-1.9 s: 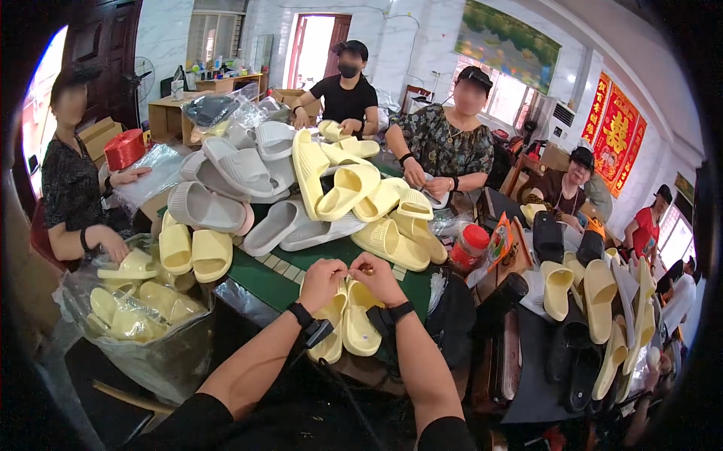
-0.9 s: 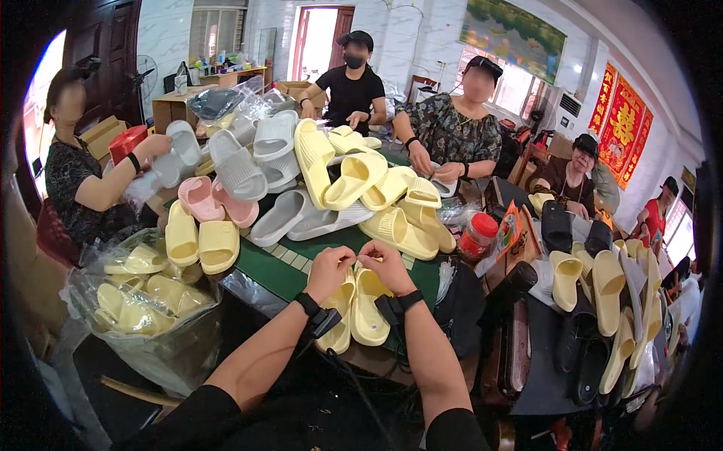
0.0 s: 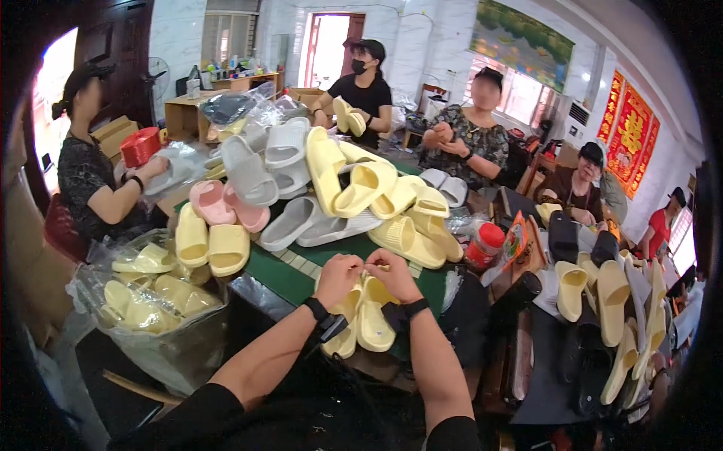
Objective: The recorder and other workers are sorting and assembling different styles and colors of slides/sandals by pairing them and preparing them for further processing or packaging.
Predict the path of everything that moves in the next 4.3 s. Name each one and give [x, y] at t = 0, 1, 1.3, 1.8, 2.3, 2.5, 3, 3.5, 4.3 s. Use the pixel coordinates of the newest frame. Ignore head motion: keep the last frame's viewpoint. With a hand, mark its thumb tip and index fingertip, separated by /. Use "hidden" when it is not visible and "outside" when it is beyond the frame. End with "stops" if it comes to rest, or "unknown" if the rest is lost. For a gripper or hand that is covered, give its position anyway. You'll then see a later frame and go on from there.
pair of yellow slides: [360, 313] [361, 313] [362, 312] [360, 315] [371, 310] [367, 306] [331, 250] [297, 109] hidden
left hand: [364, 270]/[365, 268] [362, 266]/[362, 264] [362, 265]/[361, 263] [362, 266]/[362, 263] [385, 290]/[384, 261] [384, 292]/[380, 264] [336, 220]/[343, 198] [301, 158]/[301, 142] [317, 323]/[323, 309]
right hand: [369, 269]/[373, 266] [372, 263]/[374, 260] [371, 263]/[374, 261] [369, 265]/[372, 261] [395, 253]/[394, 256] [386, 260]/[385, 262] [394, 254]/[392, 256] [391, 255]/[393, 248] [642, 299]/[655, 289]

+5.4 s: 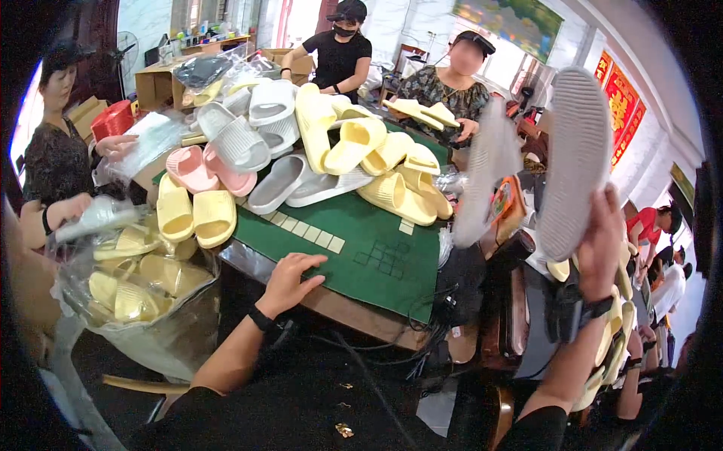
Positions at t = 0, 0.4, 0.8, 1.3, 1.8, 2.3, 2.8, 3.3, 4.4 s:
light grey ribbed slide: [574, 163] [316, 247] [316, 245] [326, 253] [341, 261] [325, 252] [324, 259] [333, 271] [333, 271]
light grey ribbed slide: [486, 171] [380, 186] [283, 203] [283, 203] [316, 201] [385, 253] [380, 258] [382, 268] [382, 268]
left hand: [320, 278]/[324, 256] [277, 243]/[271, 226] [278, 239]/[266, 220] [298, 250]/[259, 214] [332, 261]/[292, 209] [314, 241]/[292, 196] [321, 256]/[315, 222] [355, 205]/[355, 193] [350, 189]/[352, 192]
right hand: [593, 189]/[588, 179] [398, 325]/[408, 283] [515, 353]/[529, 337] [416, 281]/[419, 255] [364, 265]/[365, 244] [411, 269]/[416, 248] [400, 244]/[401, 221] [378, 205]/[379, 195] [372, 217]/[372, 211]

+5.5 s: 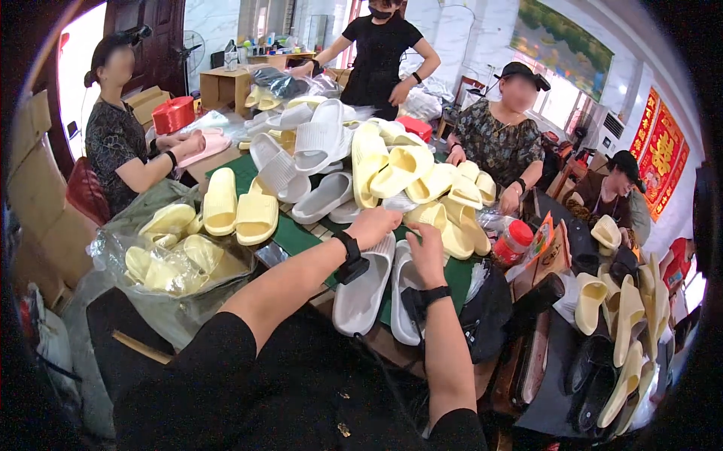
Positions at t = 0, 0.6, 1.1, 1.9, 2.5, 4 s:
left hand: [396, 226]/[393, 227] [399, 238]/[395, 233] [398, 228]/[399, 226] [403, 243]/[405, 240] stops

